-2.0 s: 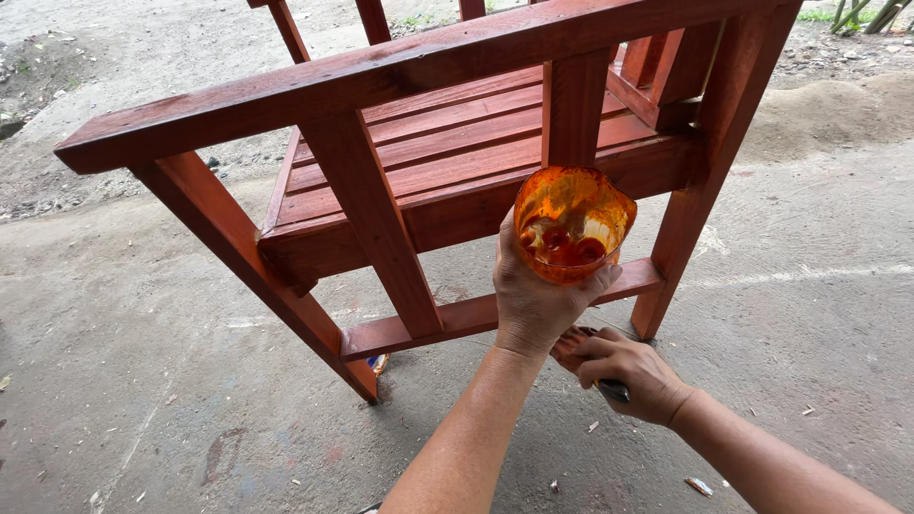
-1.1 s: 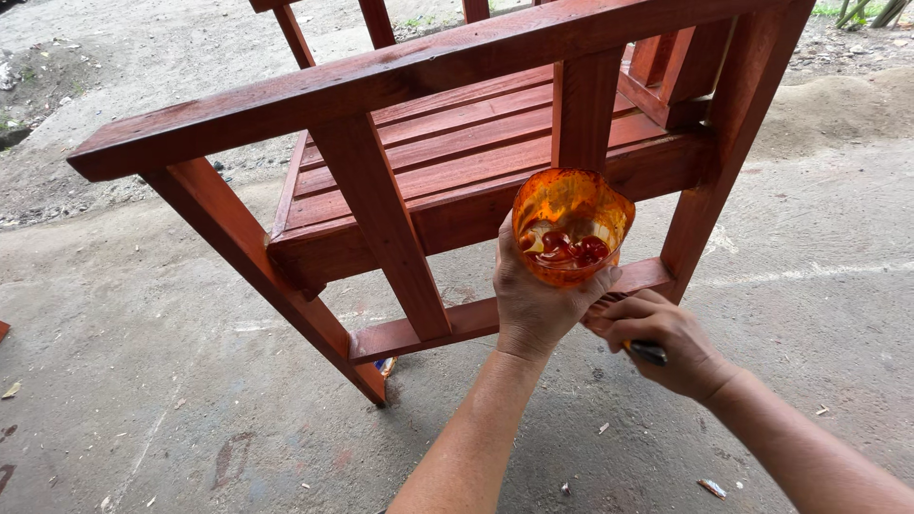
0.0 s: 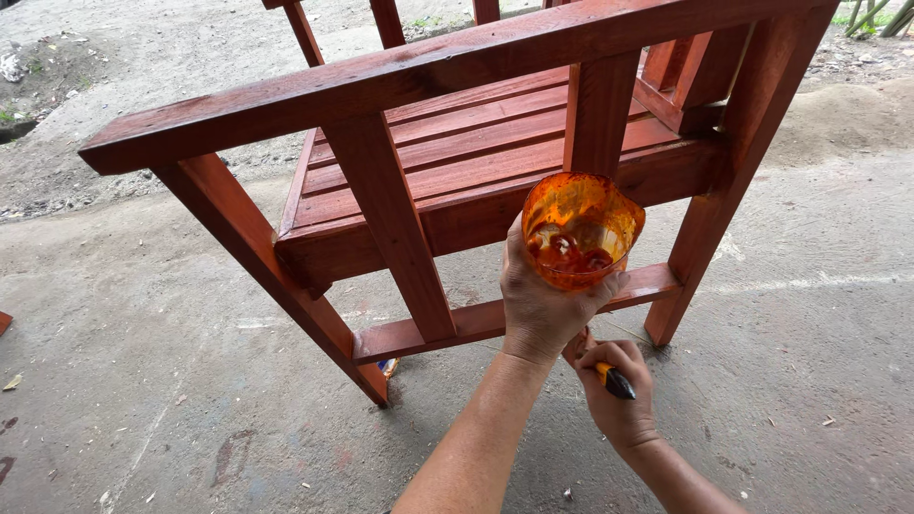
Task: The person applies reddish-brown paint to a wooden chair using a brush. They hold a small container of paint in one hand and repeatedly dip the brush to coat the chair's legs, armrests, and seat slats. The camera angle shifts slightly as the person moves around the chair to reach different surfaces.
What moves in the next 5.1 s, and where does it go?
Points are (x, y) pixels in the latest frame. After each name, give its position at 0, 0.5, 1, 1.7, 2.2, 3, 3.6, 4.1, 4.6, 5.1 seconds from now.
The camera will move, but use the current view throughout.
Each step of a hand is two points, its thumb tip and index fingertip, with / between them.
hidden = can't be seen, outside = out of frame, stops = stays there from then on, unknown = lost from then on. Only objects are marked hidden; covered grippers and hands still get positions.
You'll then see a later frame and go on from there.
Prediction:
orange-stained plastic paint cup: (580, 231) (586, 228) (530, 215) (503, 215) (514, 213) (528, 224) (535, 227) (542, 227) (543, 230) (539, 237)
paintbrush with yellow and black handle: (598, 366) (676, 292) (589, 263) (563, 237) (560, 266) hidden hidden hidden hidden hidden
left hand: (626, 271)/(546, 208) (636, 269)/(555, 202) (561, 249)/(503, 197) (528, 243)/(485, 197) (533, 238)/(500, 198) (541, 250)/(514, 208) (550, 251)/(524, 210) (556, 249)/(534, 212) (557, 249)/(541, 218) (552, 254)/(539, 227)
right hand: (578, 366)/(585, 361) (651, 283)/(656, 283) (573, 259)/(573, 247) (530, 230)/(536, 228) (552, 267)/(553, 264) (544, 270)/(539, 261) (556, 273)/(551, 269) (556, 275)/(552, 265) (564, 283)/(562, 271) (563, 256)/(567, 252)

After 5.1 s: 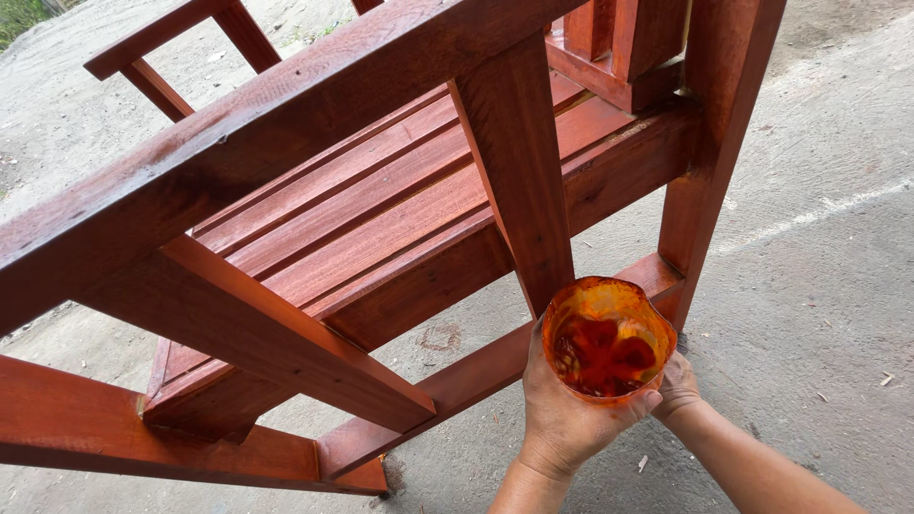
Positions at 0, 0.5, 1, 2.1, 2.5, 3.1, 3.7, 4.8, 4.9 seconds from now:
orange-stained plastic paint cup: (607, 340) (644, 377) (647, 405) (688, 437) (681, 427) (681, 431) (718, 449) outside outside
paintbrush with yellow and black handle: hidden hidden (725, 389) (782, 424) (807, 439) (798, 402) outside outside outside
left hand: (669, 394)/(589, 307) (712, 452)/(615, 331) (729, 496)/(618, 355) outside/(648, 365) outside/(651, 375) outside/(659, 381) outside/(677, 383) outside/(716, 470) outside/(744, 483)
right hand: (627, 321)/(622, 304) (683, 328)/(639, 316) (677, 423)/(660, 379) (693, 357)/(670, 345) (794, 408)/(814, 411) (784, 371)/(799, 363) outside outside outside

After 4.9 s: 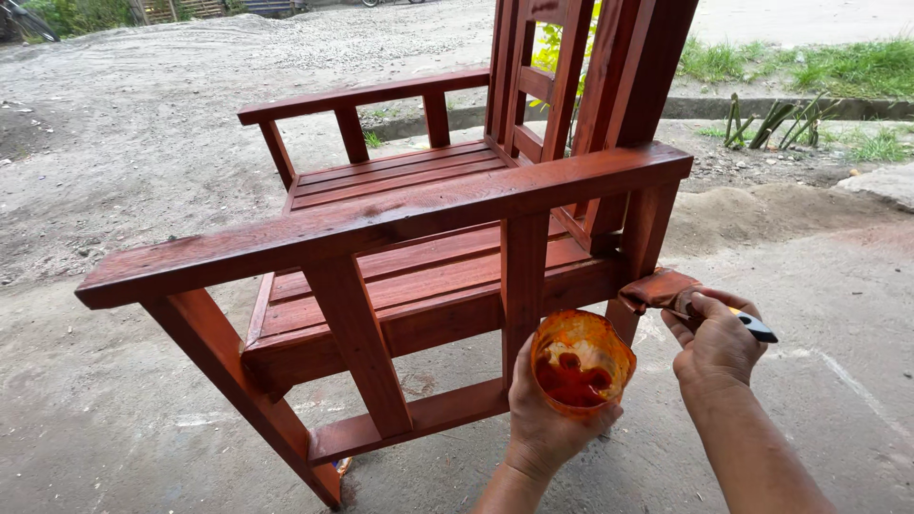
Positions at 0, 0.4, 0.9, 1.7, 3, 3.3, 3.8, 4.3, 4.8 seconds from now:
orange-stained plastic paint cup: (580, 361) (609, 351) (613, 337) (613, 347) (566, 351) (581, 331) (591, 318) (569, 316) (551, 314)
paintbrush with yellow and black handle: (695, 303) (737, 237) (747, 255) (700, 334) (652, 275) (673, 258) (644, 247) (623, 243) (629, 253)
left hand: (624, 406)/(555, 329) (655, 402)/(582, 315) (660, 391)/(582, 299) (661, 397)/(585, 309) (620, 401)/(545, 314) (630, 378)/(554, 294) (637, 366)/(563, 283) (618, 358)/(541, 283) (596, 349)/(530, 286)
right hand: (693, 295)/(710, 292) (742, 231)/(759, 224) (765, 268)/(785, 264) (706, 329)/(724, 328) (641, 280)/(644, 275) (662, 259)/(670, 266) (629, 256)/(634, 249) (620, 263)/(620, 269) (615, 290)/(611, 294)

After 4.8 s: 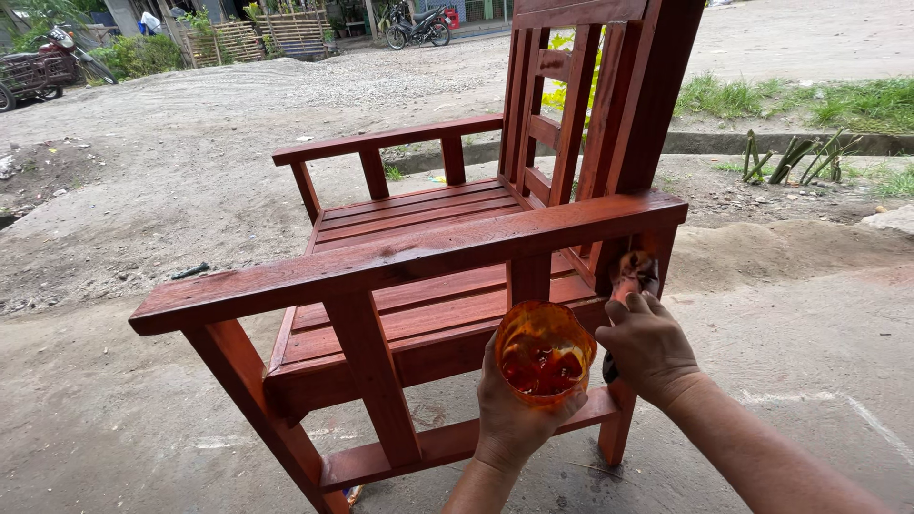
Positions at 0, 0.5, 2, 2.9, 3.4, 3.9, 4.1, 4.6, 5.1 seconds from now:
orange-stained plastic paint cup: (544, 354) (536, 356) (526, 377) (556, 410) (566, 415) (585, 405) (584, 397) (580, 402) (564, 398)
paintbrush with yellow and black handle: (627, 296) (655, 286) (619, 305) (630, 358) (592, 423) (655, 363) (682, 333) (600, 304) (606, 312)
left hand: (587, 390)/(525, 326) (582, 396)/(514, 326) (572, 417)/(509, 347) (589, 448)/(532, 377) (613, 465)/(550, 379) (629, 446)/(570, 373) (627, 440)/(561, 370) (615, 451)/(546, 378) (601, 444)/(533, 375)
right hand: (614, 332)/(610, 336) (644, 288)/(647, 287) (627, 318)/(617, 317) (629, 384)/(629, 376) (578, 439)/(578, 434) (648, 373)/(649, 374) (688, 345)/(695, 341) (618, 316)/(601, 311) (612, 327)/(602, 324)

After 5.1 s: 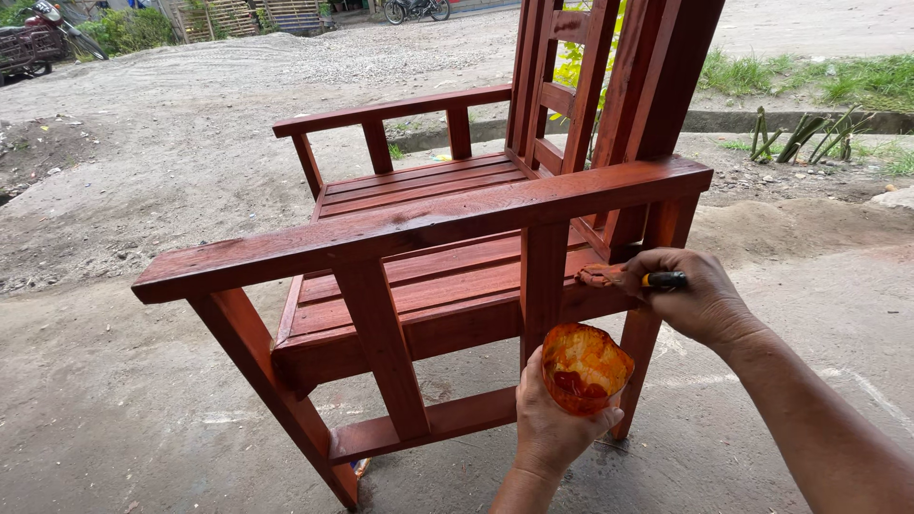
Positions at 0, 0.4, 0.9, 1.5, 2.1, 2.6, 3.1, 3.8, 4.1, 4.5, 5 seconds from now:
orange-stained plastic paint cup: (586, 367) (572, 365) (578, 363) (567, 363) (577, 359) (567, 360) (570, 358) (579, 357) (567, 356) stops
paintbrush with yellow and black handle: (631, 278) (648, 269) (668, 240) (648, 265) (644, 262) (660, 282) (647, 281) (630, 276) (690, 247) (646, 258) (638, 256)
left hand: (625, 413)/(553, 344) (611, 408)/(542, 341) (621, 407)/(555, 339) (607, 406)/(543, 340) (615, 401)/(548, 334) (607, 400)/(543, 336) (609, 399)/(546, 334) (620, 399)/(552, 333) (609, 396)/(545, 332) stops
right hand: (637, 294)/(628, 290) (654, 279)/(643, 279) (656, 238)/(659, 240) (626, 268)/(625, 262) (626, 276)/(620, 272) (644, 279)/(649, 281) (635, 293)/(635, 292) (628, 292)/(622, 302) (671, 250)/(672, 248) (649, 267)/(640, 263) (640, 259)/(627, 260)

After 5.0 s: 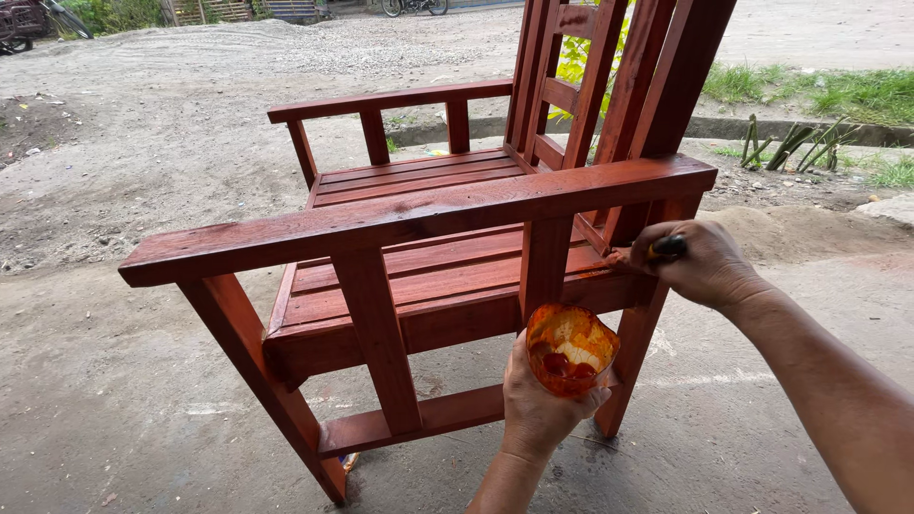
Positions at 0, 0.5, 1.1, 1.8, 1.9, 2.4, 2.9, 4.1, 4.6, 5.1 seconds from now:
orange-stained plastic paint cup: (571, 350) (567, 345) (563, 345) (554, 341) (551, 341) (530, 342) (514, 344) (538, 347) (544, 346) (537, 342)
paintbrush with yellow and black handle: (644, 254) (644, 243) (646, 240) (659, 242) (639, 239) (634, 239) (628, 249) (686, 340) (658, 373) (686, 337)
left hand: (611, 389)/(546, 324) (609, 381)/(548, 322) (605, 378)/(544, 320) (599, 375)/(534, 317) (595, 376)/(528, 317) (575, 376)/(508, 319) (561, 380)/(495, 326) (584, 383)/(519, 326) (589, 381)/(526, 325) (585, 376)/(521, 323)
right hand: (646, 258)/(633, 258) (629, 241)/(635, 240) (638, 247)/(639, 239) (645, 243)/(648, 241) (620, 253)/(628, 247) (616, 236)/(624, 227) (620, 256)/(625, 248) (675, 349)/(679, 349) (648, 369)/(653, 371) (677, 329)/(685, 335)

